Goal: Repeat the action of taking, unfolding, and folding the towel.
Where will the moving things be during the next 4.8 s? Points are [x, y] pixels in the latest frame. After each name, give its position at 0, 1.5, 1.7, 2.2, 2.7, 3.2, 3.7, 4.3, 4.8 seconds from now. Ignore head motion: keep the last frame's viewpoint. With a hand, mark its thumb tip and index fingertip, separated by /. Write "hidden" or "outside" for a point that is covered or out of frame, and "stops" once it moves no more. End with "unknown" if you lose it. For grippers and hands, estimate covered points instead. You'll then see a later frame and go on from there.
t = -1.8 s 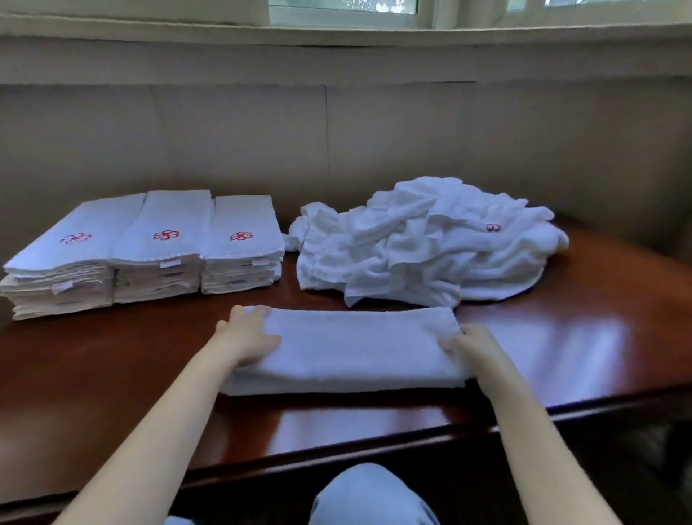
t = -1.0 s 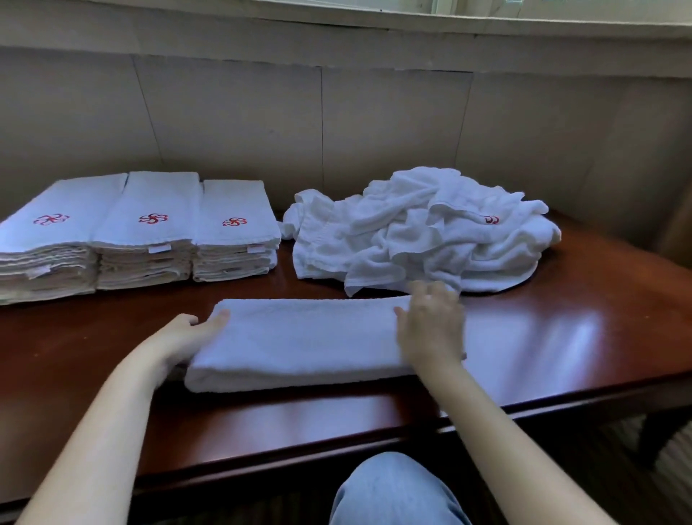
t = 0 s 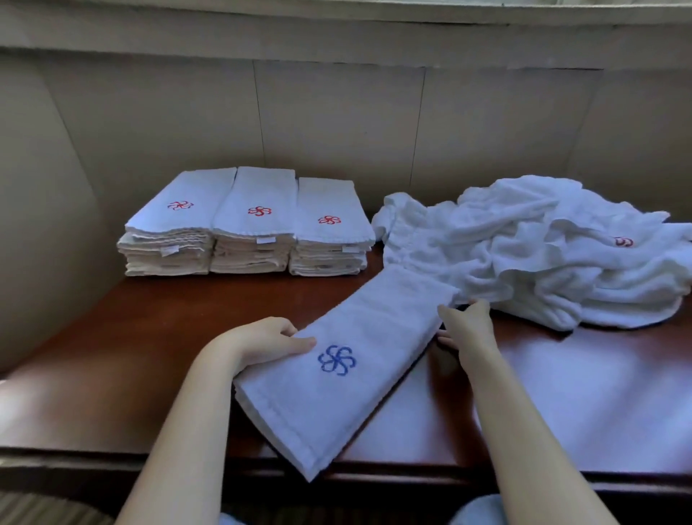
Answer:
white towel with blue flower logo: [357, 355] [334, 206] [331, 207] [324, 199] stops
white towel with blue flower logo: hidden hidden hidden hidden [519, 237] [556, 219] [464, 328] [347, 338] [338, 330]
left hand: [319, 341]/[301, 349] [302, 213]/[311, 203] [304, 213]/[311, 209] [297, 266]/[309, 245] [457, 242]/[458, 225] [524, 240]/[540, 235] [400, 345]/[396, 347] [297, 362]/[262, 336] [188, 347]/[213, 354]
right hand: [438, 310]/[456, 305] [348, 205]/[348, 207] [346, 206]/[351, 198] [341, 219]/[349, 226] [563, 226]/[568, 208] [559, 200]/[588, 224] [465, 356]/[455, 303] [419, 381]/[401, 366] [461, 326]/[447, 321]

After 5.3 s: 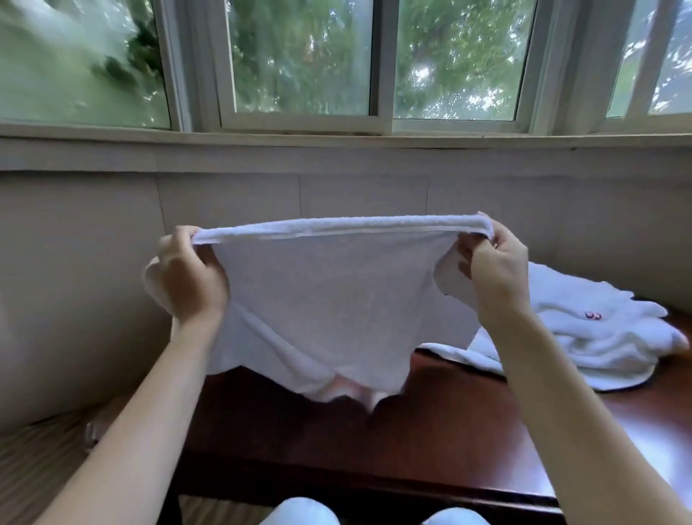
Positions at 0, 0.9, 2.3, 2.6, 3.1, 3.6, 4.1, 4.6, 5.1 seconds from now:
white towel with blue flower logo: [330, 303] [350, 409] [332, 410] [326, 401] [323, 380] [339, 413] [343, 420] [343, 417] [323, 414]
left hand: [190, 237]/[193, 233] [305, 374]/[296, 355] [240, 374]/[232, 351] [221, 357]/[209, 346] [185, 314]/[198, 313] [211, 378]/[224, 360] [384, 398]/[373, 370] [349, 391]/[350, 388] [231, 376]/[246, 373]
right hand: [467, 234]/[457, 221] [476, 388]/[461, 376] [409, 363]/[413, 350] [425, 343]/[436, 339] [444, 316]/[435, 316] [451, 368]/[471, 352] [496, 371]/[503, 370] [521, 384]/[526, 367] [355, 374]/[366, 360]

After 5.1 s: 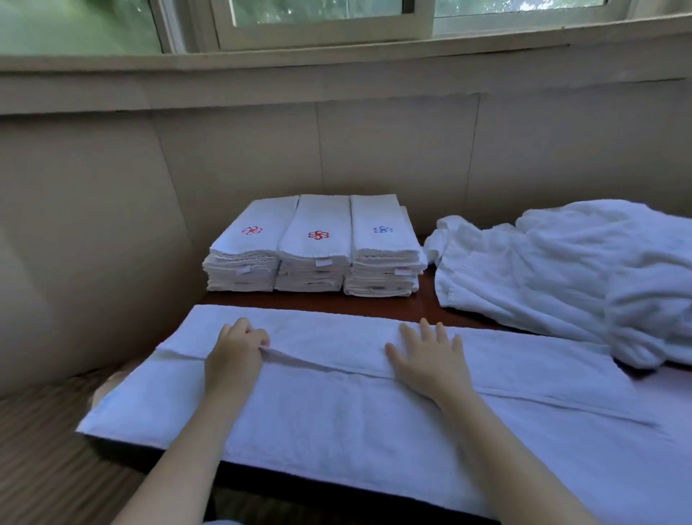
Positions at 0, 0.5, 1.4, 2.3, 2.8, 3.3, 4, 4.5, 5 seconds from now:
white towel with blue flower logo: [351, 395] [359, 400] [362, 395] [362, 395] [385, 379] [368, 349] [361, 349] [383, 371] [396, 375]
left hand: [242, 347]/[260, 344] [180, 347]/[203, 326] [328, 331]/[324, 315] [277, 467]/[289, 392] [114, 376]/[149, 370] [195, 312]/[189, 316] [358, 321]/[360, 311] [353, 324]/[354, 330] [354, 317]/[352, 327]
right hand: [389, 345]/[402, 327] [389, 343]/[388, 339] [376, 346]/[386, 320] [417, 380]/[418, 362] [355, 418]/[345, 408] [382, 316]/[408, 324] [499, 336]/[498, 336] [606, 381]/[595, 367] [373, 345]/[373, 340]

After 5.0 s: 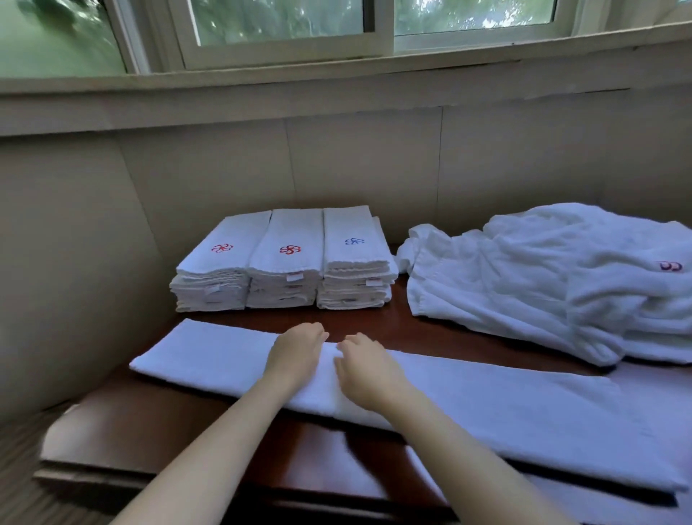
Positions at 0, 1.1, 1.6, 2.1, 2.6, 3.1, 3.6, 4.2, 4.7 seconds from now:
white towel with blue flower logo: [368, 388] [392, 381] [476, 399] [463, 400] [439, 387] [448, 377] [394, 329] [393, 382] [364, 384]
left hand: [324, 331]/[323, 341] [328, 322]/[337, 308] [398, 363]/[350, 337] [369, 355]/[337, 332] [394, 354]/[376, 328] [353, 349]/[350, 354] [370, 349]/[376, 346] [353, 372]/[345, 366] [315, 381]/[308, 385]
right hand: [342, 359]/[343, 354] [435, 341]/[429, 338] [617, 410]/[636, 420] [601, 408]/[635, 412] [461, 369]/[466, 347] [349, 404]/[366, 349] [457, 268]/[427, 271] [446, 343]/[484, 336] [457, 325]/[463, 342]

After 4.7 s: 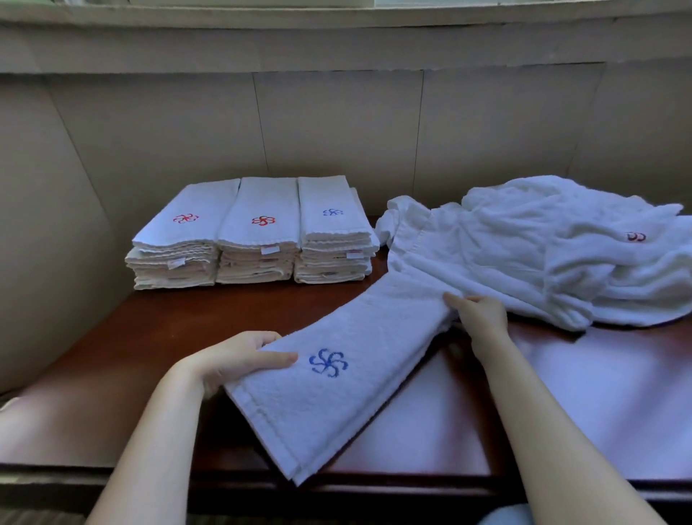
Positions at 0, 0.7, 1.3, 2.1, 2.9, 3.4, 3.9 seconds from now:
white towel with blue flower logo: [351, 359] [347, 370] [274, 277] [200, 202] [186, 199] [191, 191] [191, 191]
left hand: [302, 359]/[293, 363] [301, 396]/[309, 332] [238, 324]/[251, 273] [167, 217]/[153, 218] [191, 210]/[194, 207] [209, 227]/[233, 216] [449, 279]/[464, 261]
right hand: [442, 297]/[448, 314] [410, 308]/[446, 286] [335, 241]/[331, 189] [225, 191]/[235, 182] [223, 218]/[224, 218] [311, 239]/[305, 230] [532, 254]/[537, 242]

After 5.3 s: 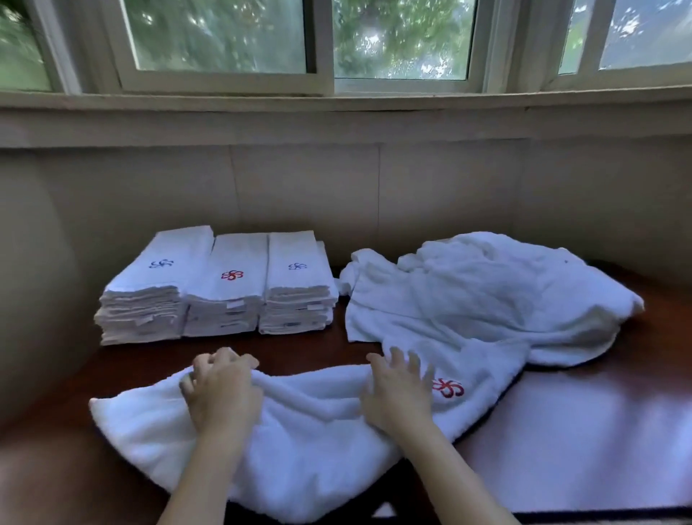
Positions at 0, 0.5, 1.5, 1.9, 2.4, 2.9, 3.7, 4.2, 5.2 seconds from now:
white towel with red flower logo: [314, 422] [267, 420] [267, 421] [258, 316] [237, 315] [272, 417] [291, 440] [295, 425] [258, 440]
left hand: [241, 382]/[259, 360] [197, 390]/[209, 374] [228, 429]/[216, 426] [97, 256]/[117, 254] [63, 274]/[71, 268] [250, 434]/[255, 412] [199, 385]/[190, 407] [176, 375]/[178, 364] [95, 383]/[92, 385]
right hand: [372, 380]/[375, 354] [431, 385]/[444, 341] [352, 383]/[339, 376] [345, 230]/[365, 234] [459, 297]/[447, 285] [456, 404]/[435, 395] [382, 355]/[388, 358] [384, 331]/[381, 331] [394, 384]/[389, 378]

